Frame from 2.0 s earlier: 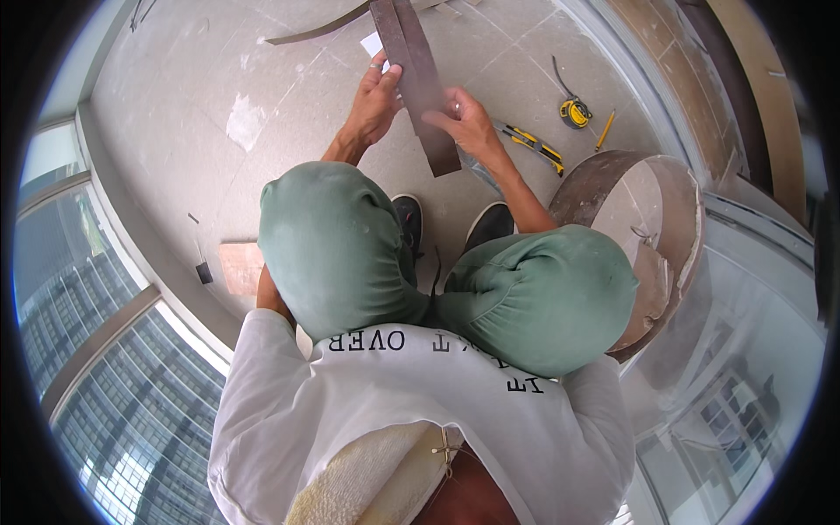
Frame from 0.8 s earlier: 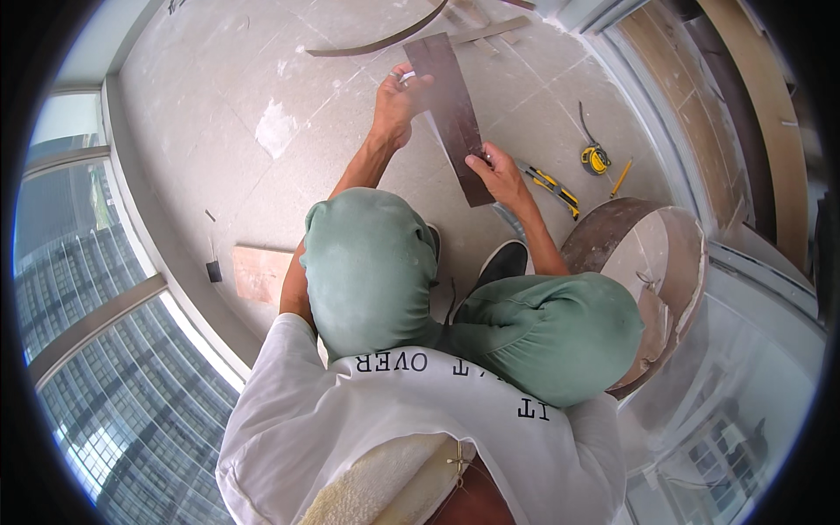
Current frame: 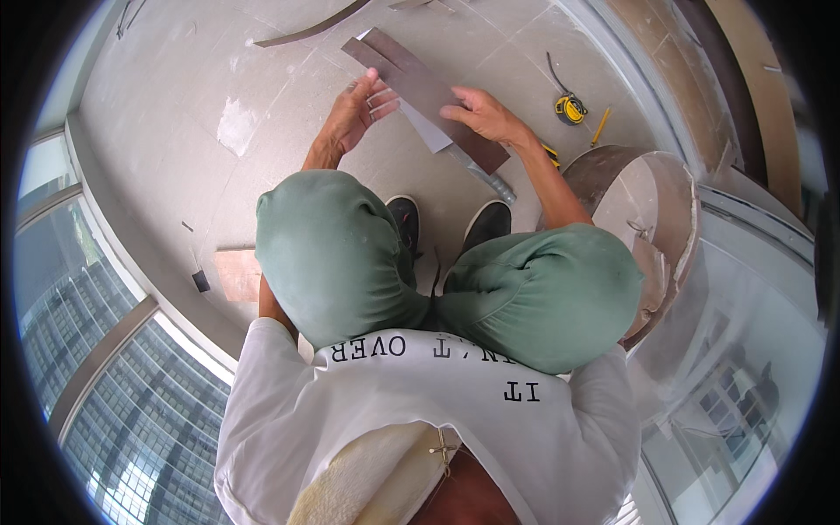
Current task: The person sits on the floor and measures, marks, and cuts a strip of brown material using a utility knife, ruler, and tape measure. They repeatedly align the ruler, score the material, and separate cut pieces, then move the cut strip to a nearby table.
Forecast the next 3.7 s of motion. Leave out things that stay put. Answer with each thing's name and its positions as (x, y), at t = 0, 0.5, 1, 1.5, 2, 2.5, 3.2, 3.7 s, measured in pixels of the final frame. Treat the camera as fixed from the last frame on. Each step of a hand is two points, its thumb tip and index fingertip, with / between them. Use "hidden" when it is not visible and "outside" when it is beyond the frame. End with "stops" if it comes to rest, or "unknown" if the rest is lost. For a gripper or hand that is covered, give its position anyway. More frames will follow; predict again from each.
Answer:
long brown laminate strip: (427, 104) (415, 100) (385, 93) (388, 86) (374, 76) (372, 76) (364, 76) (371, 81)
short brown laminate strip: (408, 68) (388, 65) (369, 70) (352, 65) (341, 55) (336, 57) (327, 55) (334, 60)
yellow pencil: (600, 127) (600, 127) (600, 122) (600, 118) (457, 86) (440, 83) (440, 82) (485, 90)
left hand: (377, 74)/(380, 78) (420, 106)/(422, 100) (378, 93)/(378, 94) (376, 89)/(377, 89) (376, 76)/(372, 71) stops
right hand: (444, 113)/(436, 100) (469, 86)/(469, 76) (577, 93)/(582, 88) (593, 123)/(608, 126) (473, 98)/(470, 87) (456, 93)/(455, 83) (453, 93)/(454, 86) (499, 94)/(501, 84)

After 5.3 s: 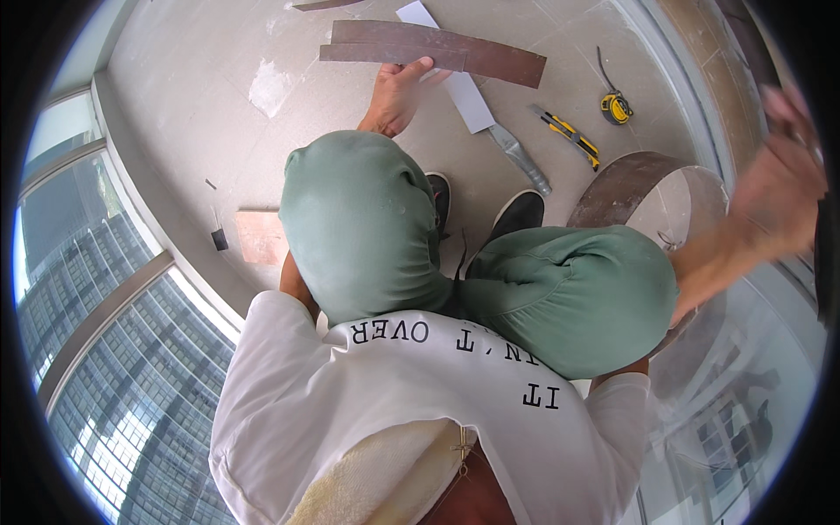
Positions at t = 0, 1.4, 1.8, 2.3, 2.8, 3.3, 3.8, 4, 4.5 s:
long brown laminate strip: (436, 52) (467, 52) (467, 52) (433, 54) (417, 75) stops
short brown laminate strip: (394, 31) (308, 94) outside outside outside outside hidden hidden hidden
white-faced wooden straightedge: (450, 70) (433, 58) (443, 96) (448, 136) (447, 68) (416, 68) (415, 61) stops
left hand: (426, 58)/(431, 56) (317, 119)/(307, 112) (464, 13)/outside (423, 51)/(427, 44) (400, 70)/(396, 63) (404, 80)/(392, 68) (412, 84)/(396, 63) stops

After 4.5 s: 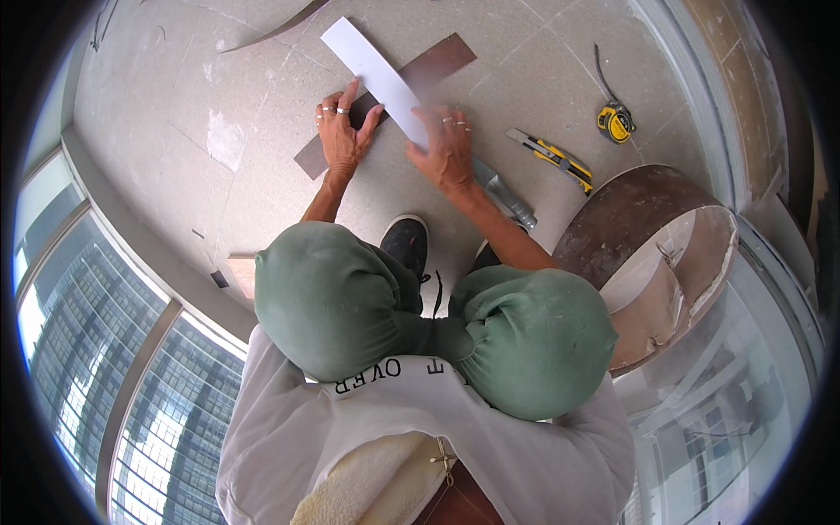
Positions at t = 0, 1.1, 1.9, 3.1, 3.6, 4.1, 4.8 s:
gray scoring knife: (500, 193) (500, 193) (490, 185) (431, 98) (430, 101) (441, 119) (433, 103)
left hand: (384, 109)/(359, 82) (391, 104)/(370, 78) (417, 130)/(388, 73) unknown
right hand: (415, 141)/(419, 108) (414, 140)/(418, 106) (498, 206)/(509, 185) (438, 118)/(449, 107) (435, 125)/(443, 117) (449, 141)/(459, 130) (434, 122)/(447, 114)

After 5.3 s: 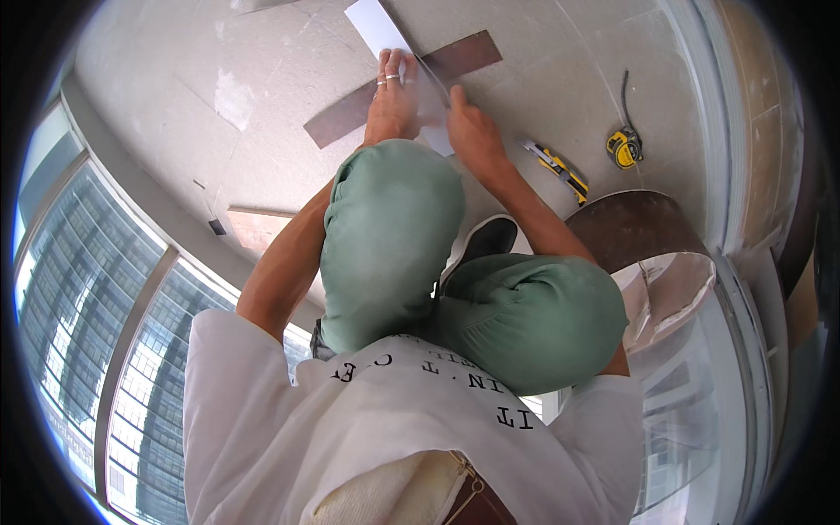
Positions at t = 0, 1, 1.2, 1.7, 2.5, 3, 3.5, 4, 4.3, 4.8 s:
gray scoring knife: (446, 98) (447, 101) (447, 97) (448, 99) (450, 99) (446, 99) (458, 122) (484, 159) stops
right hand: (448, 115)/(457, 107) (441, 112)/(457, 108) (440, 109)/(456, 104) (447, 113)/(456, 107) (449, 110)/(457, 98) (439, 114)/(454, 101) (459, 136)/(466, 129) (472, 86)/(483, 72) (461, 63)/(467, 64) (477, 64)/(491, 58)

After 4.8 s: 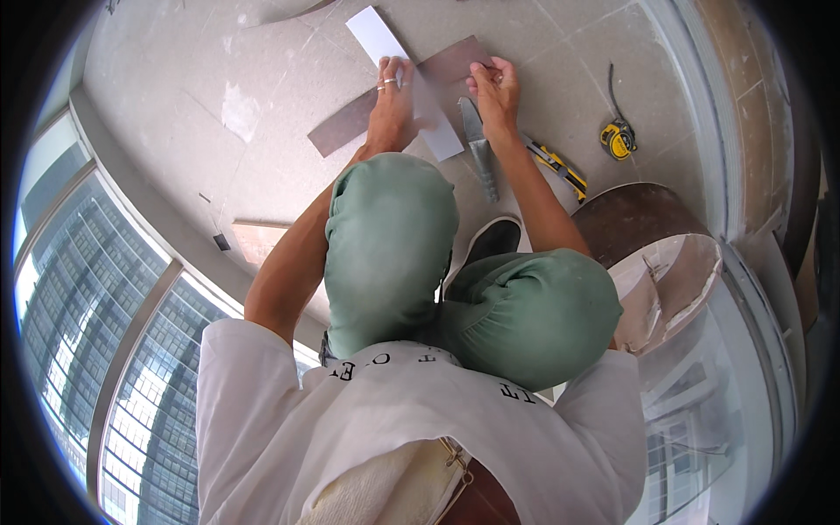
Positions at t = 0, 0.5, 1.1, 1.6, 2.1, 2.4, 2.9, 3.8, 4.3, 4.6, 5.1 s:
long brown laminate strip: (398, 92) (393, 89) (403, 75) (386, 111) (391, 117) (402, 109) (380, 102) (369, 97) (359, 92) (356, 99) (348, 101)
white-faced wooden straightedge: (407, 83) (399, 80) (596, 111) (596, 127) (571, 157) stops
yellow and black utility knife: (558, 167) (558, 167) (558, 167) (558, 167) (545, 157) (508, 148) (470, 165) (462, 169) (462, 171) (461, 176) (460, 186)
left hand: (432, 126)/(409, 65) (401, 91)/(394, 55) (411, 78)/(404, 52) (412, 101)/(424, 91) (423, 110)/(444, 101) (410, 104)/(432, 95) (406, 100)/(427, 88) (400, 101)/(415, 93) (399, 99)/(414, 92) (390, 105)/(409, 96) (384, 108)/(408, 98)
right hand: (469, 68)/(483, 63) (419, 132)/(429, 85) (574, 136)/(611, 120) (560, 157)/(566, 141) (545, 160)/(552, 150) (494, 142)/(514, 135) (464, 155)/(481, 146) (457, 161)/(471, 146) (455, 158)/(468, 143) (447, 160)/(460, 142) (446, 168)/(460, 152)

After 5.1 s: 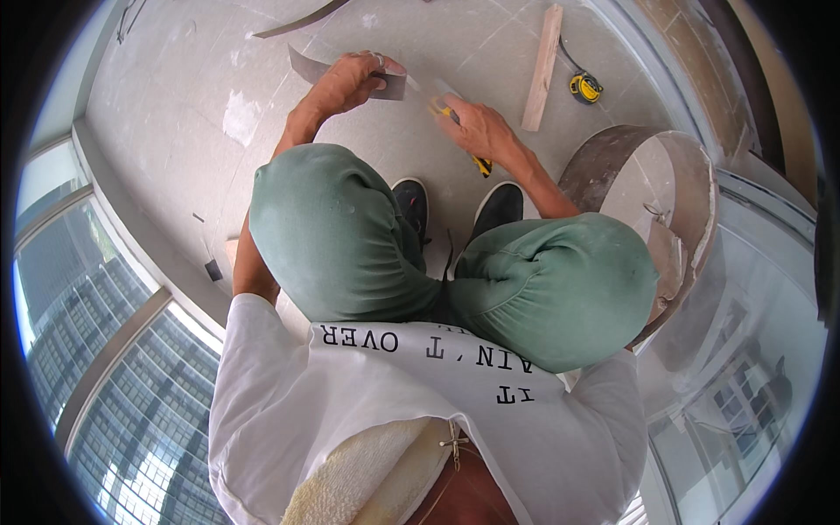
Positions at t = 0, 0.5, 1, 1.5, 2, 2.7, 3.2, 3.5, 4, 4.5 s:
long brown laminate strip: (346, 79) (349, 79) (348, 73) (364, 57) (340, 105) (384, 65) (402, 67) stops
gray scoring knife: (465, 127) (465, 127) (465, 127) (465, 127) (465, 127) (465, 127) (462, 115) (499, 104) stops
yellow and black utility knife: (455, 123) (449, 121) (448, 123) (435, 156) (444, 149) stops
yellow tape measure: (585, 88) (585, 88) (585, 88) (585, 88) (585, 88) (585, 88) (585, 88) (585, 88) (584, 80) (510, 37)
small brown laminate offcut: hidden hidden (418, 74) (416, 83) (416, 80) (635, 63) (659, 103) stops
left hand: (378, 80)/(398, 68) (379, 78)/(405, 66) (380, 77)/(405, 70) (393, 46)/(411, 35) (370, 98)/(388, 92) (412, 113)/(411, 116) (389, 95)/(408, 78) (395, 106)/(407, 81) (406, 115)/(411, 90) (443, 68)/(440, 48)
right hand: (440, 118)/(449, 110) (434, 113)/(445, 106) (430, 113)/(437, 108) (417, 146)/(422, 140) (426, 109)/(422, 94) (650, 74)/(670, 77) (478, 132)/(480, 112) (496, 130)/(500, 108) (571, 90)/(594, 70) (500, 58)/(520, 16)

